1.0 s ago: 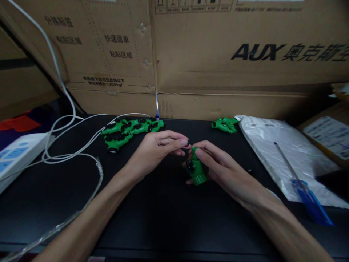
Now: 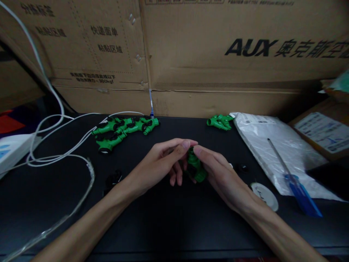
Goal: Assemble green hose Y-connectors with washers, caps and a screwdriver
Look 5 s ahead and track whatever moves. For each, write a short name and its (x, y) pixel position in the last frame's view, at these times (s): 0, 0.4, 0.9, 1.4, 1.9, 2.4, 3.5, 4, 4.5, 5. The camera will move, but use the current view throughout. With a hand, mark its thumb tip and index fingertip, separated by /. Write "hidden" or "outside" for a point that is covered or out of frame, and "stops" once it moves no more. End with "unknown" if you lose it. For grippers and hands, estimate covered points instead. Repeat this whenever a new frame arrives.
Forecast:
green hose Y-connector: (196, 165) (197, 168) (199, 167) (198, 164) (196, 148) (240, 140) (214, 141) (187, 164) (193, 162) (196, 162)
left hand: (194, 144)/(199, 144) (200, 151)/(205, 152) (198, 154)/(202, 155) (197, 151)/(201, 148) (189, 147)/(190, 141) (204, 175)/(206, 166) (207, 160)/(208, 155) (197, 144)/(195, 144) (197, 145)/(197, 145) (198, 146)/(198, 146)
right hand: (193, 147)/(181, 158) (194, 148)/(177, 150) (196, 150)/(178, 153) (195, 147)/(189, 163) (209, 134)/(200, 133) (246, 121)/(232, 128) (226, 127)/(209, 129) (185, 156)/(184, 159) (189, 153)/(189, 161) (196, 145)/(184, 158)

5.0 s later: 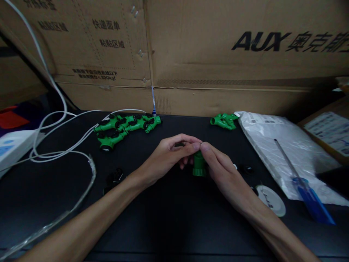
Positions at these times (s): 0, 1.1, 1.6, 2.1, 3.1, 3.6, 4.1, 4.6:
green hose Y-connector: (199, 162) (204, 163) (205, 164) (205, 164) (186, 150) (193, 142) (193, 151) (198, 142)
left hand: (201, 146)/(201, 145) (205, 145)/(215, 149) (204, 146)/(214, 147) (203, 145)/(215, 147) (187, 128)/(184, 137) (183, 130)/(183, 134) (195, 140)/(196, 146) (202, 154)/(191, 138)
right hand: (199, 144)/(186, 158) (204, 145)/(198, 165) (204, 147)/(207, 170) (204, 147)/(203, 169) (196, 156)/(193, 139) (198, 151)/(197, 141) (219, 161)/(209, 144) (236, 174)/(224, 167)

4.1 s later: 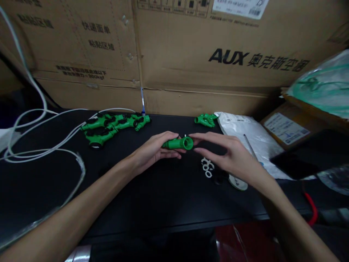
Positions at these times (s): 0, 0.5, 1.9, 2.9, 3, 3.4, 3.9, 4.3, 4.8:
green hose Y-connector: (178, 143) (183, 136) (180, 137) (179, 136) (177, 135) (178, 134) (177, 134) (177, 136) (173, 142)
white rubber washer: hidden hidden (208, 163) (185, 141) (184, 141) (183, 140) (181, 139) (181, 142) (176, 138)
left hand: (180, 134)/(181, 140) (185, 145)/(177, 134) (183, 146)/(175, 130) (181, 144)/(176, 129) (182, 144)/(177, 129) (182, 143)/(178, 125) (182, 142)/(186, 138) (182, 145)/(183, 140) (178, 138)/(174, 129)
right hand: (198, 149)/(190, 137) (213, 161)/(205, 157) (207, 163)/(207, 164) (184, 138)/(188, 138) (184, 139)/(187, 138) (186, 140)/(185, 138) (183, 141)/(184, 141) (179, 142)/(186, 146) (230, 176)/(223, 166)

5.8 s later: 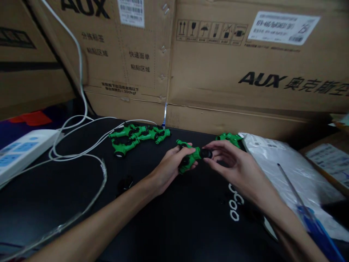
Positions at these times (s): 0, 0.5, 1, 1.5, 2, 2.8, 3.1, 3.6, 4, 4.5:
black threaded adapter cap: (206, 154) (203, 158) (199, 158) (198, 160) (200, 160) (200, 161) (199, 161) (200, 161) (201, 162) (201, 165)
left hand: (196, 148)/(196, 146) (200, 152)/(197, 152) (197, 150)/(197, 152) (198, 152)/(196, 153) (199, 152)/(197, 155) (199, 155)/(197, 157) (199, 153)/(196, 155) (199, 154)/(197, 156) (199, 156)/(197, 158) (203, 156)/(200, 157)
right hand: (205, 159)/(204, 148) (201, 165)/(203, 156) (203, 165)/(199, 155) (202, 166)/(197, 160) (201, 163)/(200, 160) (200, 163)/(200, 169) (199, 167)/(199, 158) (198, 168)/(200, 159) (197, 168)/(201, 166) (199, 159)/(202, 178)

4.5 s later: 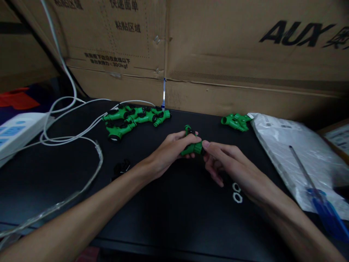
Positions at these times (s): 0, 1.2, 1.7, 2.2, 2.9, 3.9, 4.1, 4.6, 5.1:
green hose Y-connector: (191, 146) (196, 147) (197, 149) (200, 155) (197, 150) (198, 131) stops
black threaded adapter cap: (203, 148) (209, 146) (206, 147) (214, 155) (208, 150) (203, 139) (201, 139) (200, 142) (201, 143)
white rubber washer: (237, 197) (237, 197) (235, 200) (221, 159) (210, 151) (204, 139) (202, 140) (201, 143) (202, 144)
left hand: (207, 138)/(203, 140) (207, 135)/(208, 144) (207, 135)/(208, 144) (213, 143)/(212, 154) (207, 139)/(209, 149) (200, 139)/(196, 118) (200, 143)/(200, 120) (202, 145)/(207, 129) (202, 145)/(209, 131)
right hand: (202, 141)/(205, 162) (254, 208)/(245, 200) (243, 206)/(235, 209) (226, 171)/(221, 170) (218, 155)/(222, 154) (204, 140)/(203, 131) (202, 143)/(200, 133) (202, 146)/(201, 140) (202, 146)/(203, 142)

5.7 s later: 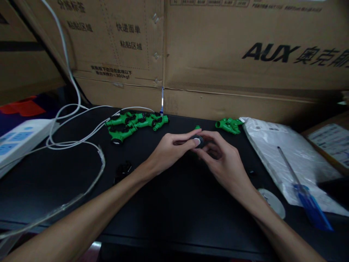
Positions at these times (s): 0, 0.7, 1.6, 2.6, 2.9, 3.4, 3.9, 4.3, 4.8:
green hose Y-connector: (197, 136) (198, 136) (193, 143) (201, 133) (201, 133) (202, 134) (200, 132) (199, 132) (198, 134)
black threaded adapter cap: (198, 142) (199, 142) (199, 137) (206, 141) (206, 141) (206, 142) (203, 140) (200, 142) (199, 145)
white rubber washer: (197, 141) (198, 142) (198, 137) (205, 141) (205, 141) (206, 142) (203, 140) (199, 142) (198, 145)
left hand: (201, 142)/(204, 131) (200, 142)/(203, 132) (195, 136)/(197, 128) (203, 144)/(207, 130) (202, 145)/(207, 131) (203, 145)/(208, 130) (202, 144)/(202, 134) (201, 144)/(197, 136) (201, 146)/(192, 142)
right hand: (194, 149)/(195, 137) (195, 150)/(195, 137) (195, 144)/(198, 135) (203, 140)/(208, 133) (203, 140)/(208, 133) (202, 142)/(207, 133) (200, 147)/(197, 128) (202, 147)/(193, 129) (202, 149)/(192, 133)

